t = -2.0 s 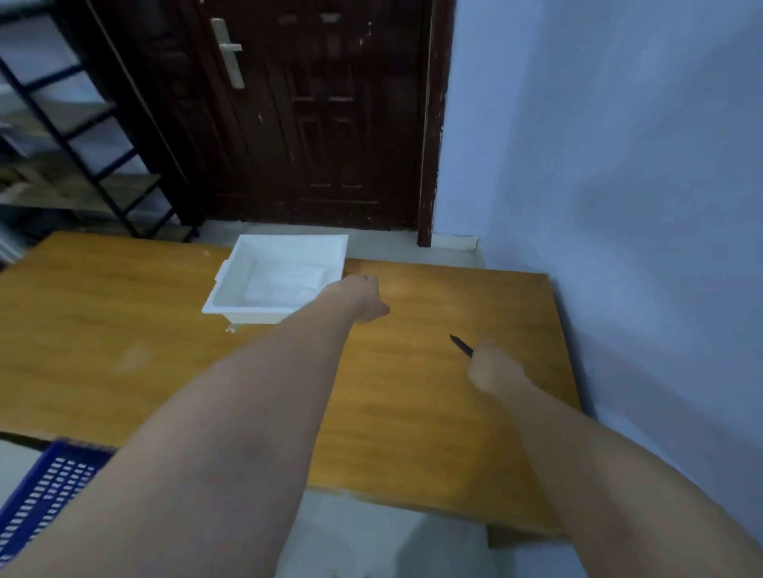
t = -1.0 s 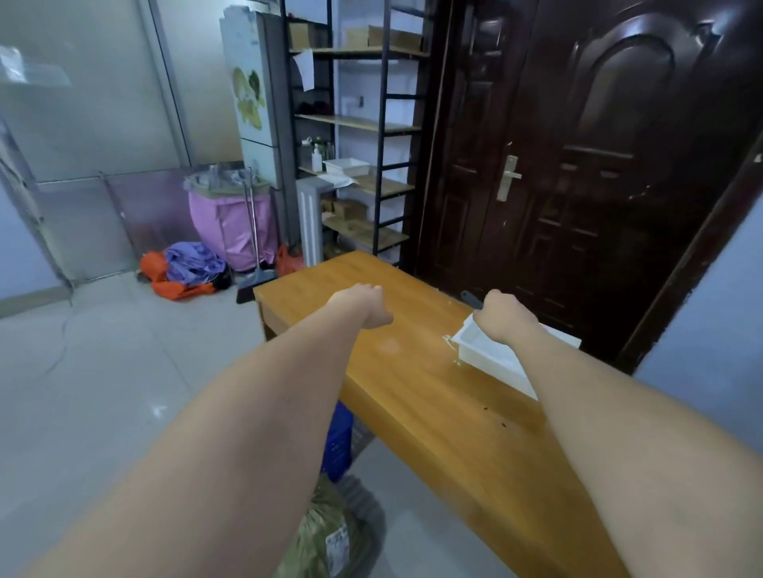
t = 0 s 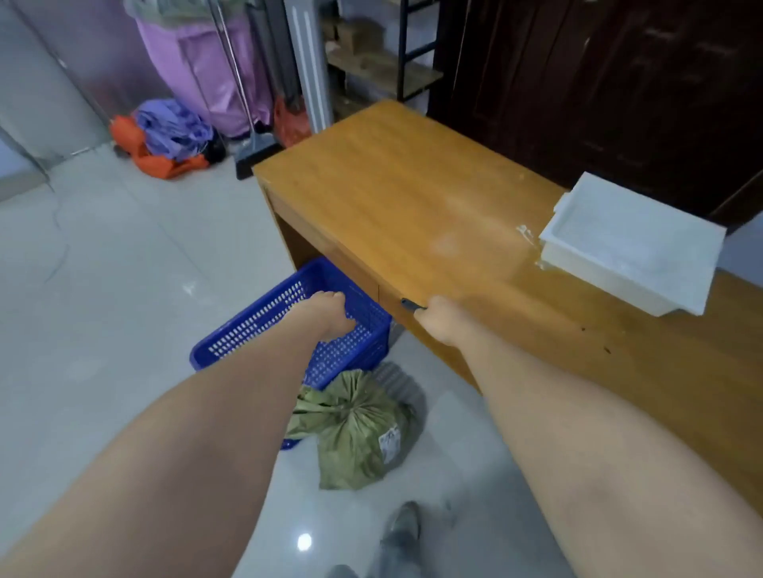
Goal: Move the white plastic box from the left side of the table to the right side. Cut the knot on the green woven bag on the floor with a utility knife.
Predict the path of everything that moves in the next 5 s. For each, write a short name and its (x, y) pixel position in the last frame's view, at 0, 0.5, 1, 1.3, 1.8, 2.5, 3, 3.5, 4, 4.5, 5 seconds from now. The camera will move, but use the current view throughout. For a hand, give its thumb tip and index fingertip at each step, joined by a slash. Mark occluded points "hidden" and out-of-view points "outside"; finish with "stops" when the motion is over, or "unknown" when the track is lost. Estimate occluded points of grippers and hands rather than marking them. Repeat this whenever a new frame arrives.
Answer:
black utility knife: (414, 307) (386, 397) (366, 410) (360, 411) (371, 397) (365, 414) (364, 413) (361, 418) stops
left hand: (352, 318)/(337, 293) (343, 398)/(331, 390) (342, 400)/(334, 407) (340, 411)/(340, 406) (358, 406)/(343, 421) (352, 421)/(351, 422) (347, 417)/(348, 419) (345, 419)/(348, 419) (344, 420)/(349, 421) (347, 428)/(353, 422) (349, 425)/(352, 420)
right hand: (421, 313)/(428, 330) (394, 401)/(395, 404) (369, 414)/(369, 424) (364, 419)/(364, 426) (371, 400)/(370, 412) (368, 420)/(363, 422) (366, 414)/(373, 423) (362, 418)/(370, 427) stops

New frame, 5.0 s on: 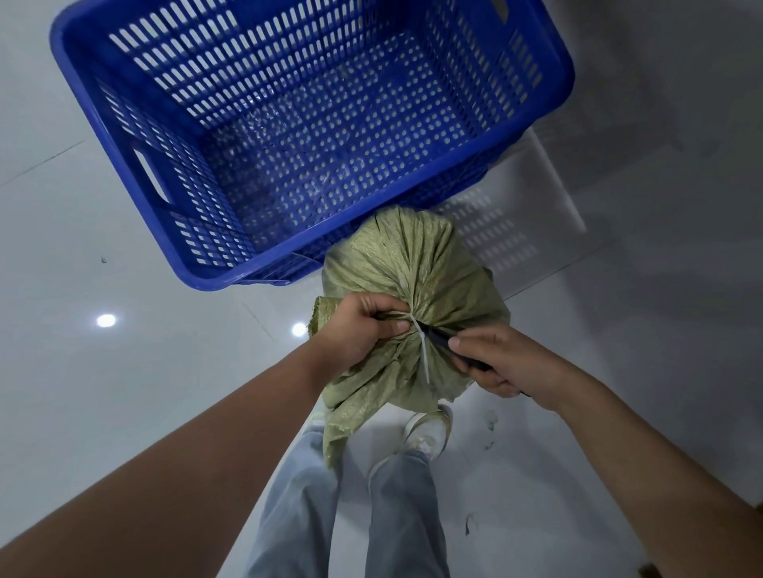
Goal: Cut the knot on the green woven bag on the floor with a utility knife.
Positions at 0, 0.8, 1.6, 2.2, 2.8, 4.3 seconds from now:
black utility knife: (444, 342) (431, 345) (460, 350) (473, 315) (478, 291) (752, 470)
green woven bag: (408, 315) (408, 319) (422, 318) (410, 310) (388, 343) (305, 435)
left hand: (403, 326)/(410, 312) (400, 335)/(416, 316) (415, 336)/(426, 327) (396, 306)/(401, 307) (381, 329)/(372, 311) unknown
right hand: (447, 341)/(469, 368) (436, 344)/(473, 358) (467, 353)/(495, 373) (476, 323)/(505, 345) (482, 305)/(477, 322) (671, 472)/(710, 524)

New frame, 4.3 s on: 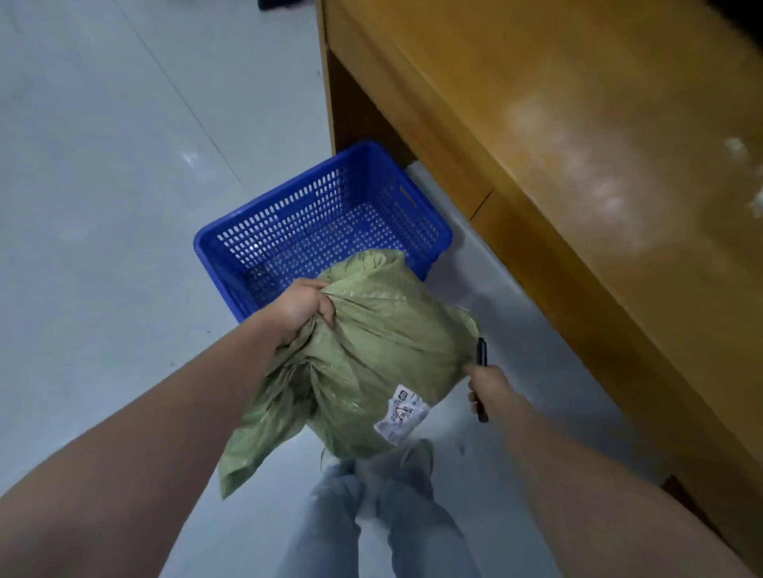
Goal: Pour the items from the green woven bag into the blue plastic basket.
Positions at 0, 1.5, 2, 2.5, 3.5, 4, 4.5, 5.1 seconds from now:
black utility knife: (482, 364) hidden hidden hidden outside outside outside outside
green woven bag: (370, 355) outside hidden outside outside outside (243, 16) (210, 72)

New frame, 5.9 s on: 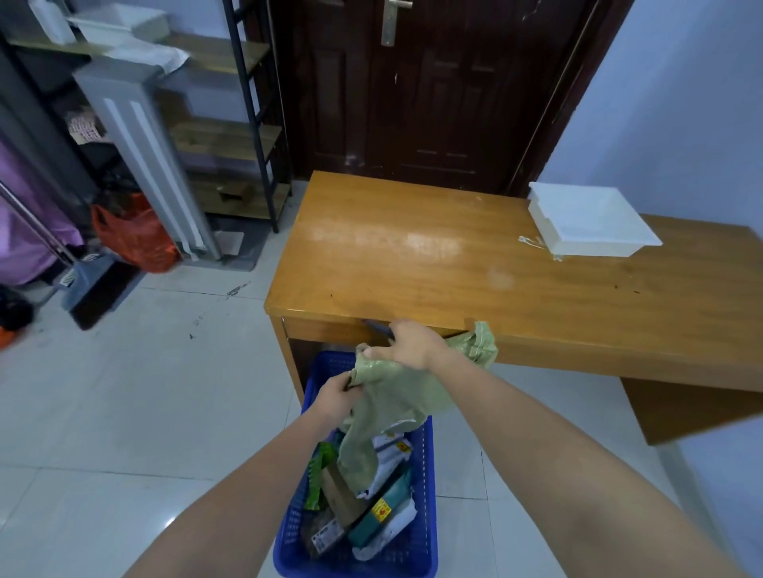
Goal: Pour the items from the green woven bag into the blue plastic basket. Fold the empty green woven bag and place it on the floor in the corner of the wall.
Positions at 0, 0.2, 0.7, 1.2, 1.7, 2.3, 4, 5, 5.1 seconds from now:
black utility knife: (381, 330) (431, 336) (445, 329) (449, 293) (484, 225) (500, 199) outside hidden hidden
green woven bag: (396, 393) (385, 403) (389, 408) (398, 384) (408, 334) (421, 321) (540, 460) hidden hidden
left hand: (361, 390)/(373, 387) (357, 382)/(371, 379) (352, 361)/(361, 349) (340, 353)/(345, 343) (346, 306)/(338, 296) (347, 262)/(338, 256) (677, 420)/(647, 351) unknown
right hand: (361, 351)/(385, 350) (403, 370)/(423, 343) (449, 352)/(453, 347) (453, 313)/(457, 310) (478, 248)/(481, 247) (497, 225)/(514, 216) (762, 228)/(733, 231) unknown

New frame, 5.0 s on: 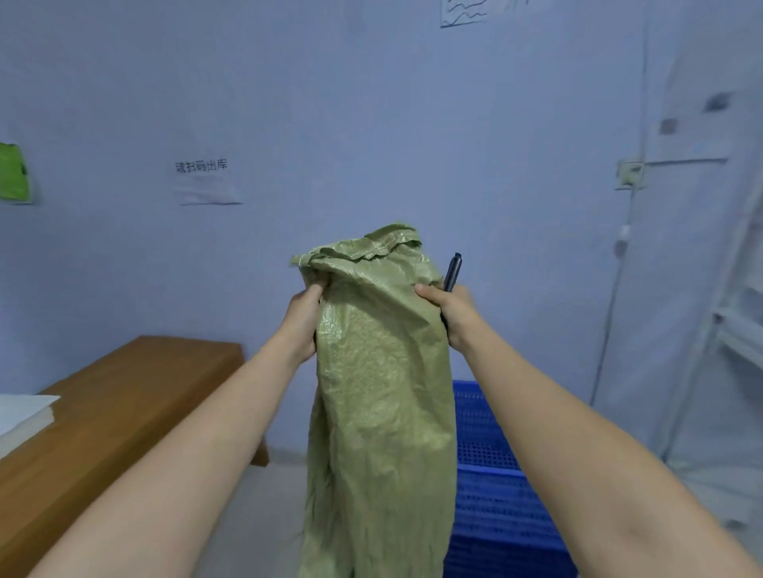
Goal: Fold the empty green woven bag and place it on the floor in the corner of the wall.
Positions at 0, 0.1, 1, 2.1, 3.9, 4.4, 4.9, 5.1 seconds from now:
black utility knife: (451, 278) (497, 268) outside outside hidden hidden (656, 523) (677, 543)
green woven bag: (381, 399) (430, 390) (694, 364) (751, 325) (672, 434) (654, 465) (645, 484) (635, 499)
left hand: (328, 270)/(348, 286) (366, 266)/(397, 280) (704, 287)/(706, 285) (720, 260)/(704, 257) (645, 430)/(655, 442) (628, 452)/(645, 469) (636, 493)/(634, 494) (628, 503)/(623, 503)
right hand: (413, 295)/(420, 296) (456, 281)/(472, 283) outside outside unknown

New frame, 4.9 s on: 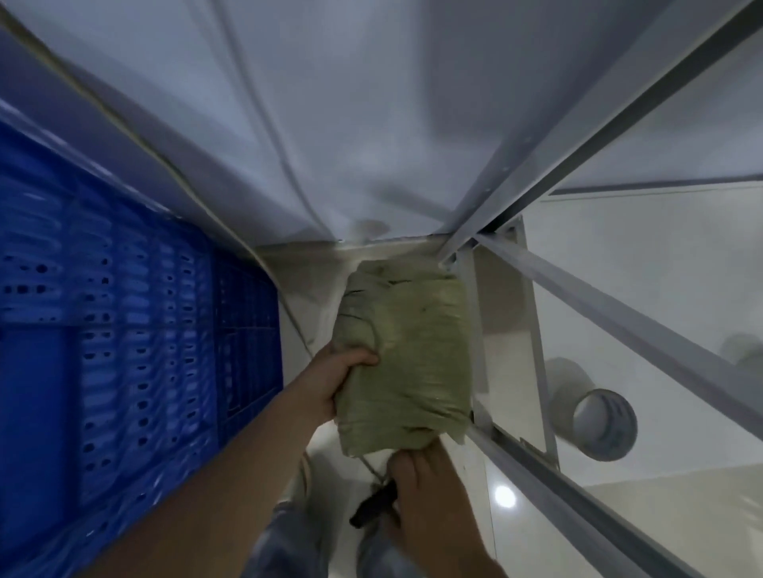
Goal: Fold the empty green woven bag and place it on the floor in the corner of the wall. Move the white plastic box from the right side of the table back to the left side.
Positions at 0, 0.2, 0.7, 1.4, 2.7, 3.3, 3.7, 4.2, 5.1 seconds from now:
black utility knife: (376, 503) (431, 474) (465, 356) (451, 335) (472, 341) hidden hidden hidden hidden
green woven bag: (403, 355) (392, 339) (421, 317) (413, 302) (417, 315) (417, 315) hidden hidden hidden
left hand: (384, 357)/(388, 340) (375, 345)/(375, 327) (411, 321)/(406, 311) (421, 328)/(420, 280) (374, 292)/(374, 249) unknown
right hand: (382, 486)/(394, 461) (385, 486)/(408, 448) (430, 342)/(439, 342) (423, 321)/(451, 330) (489, 389)/(460, 370) unknown

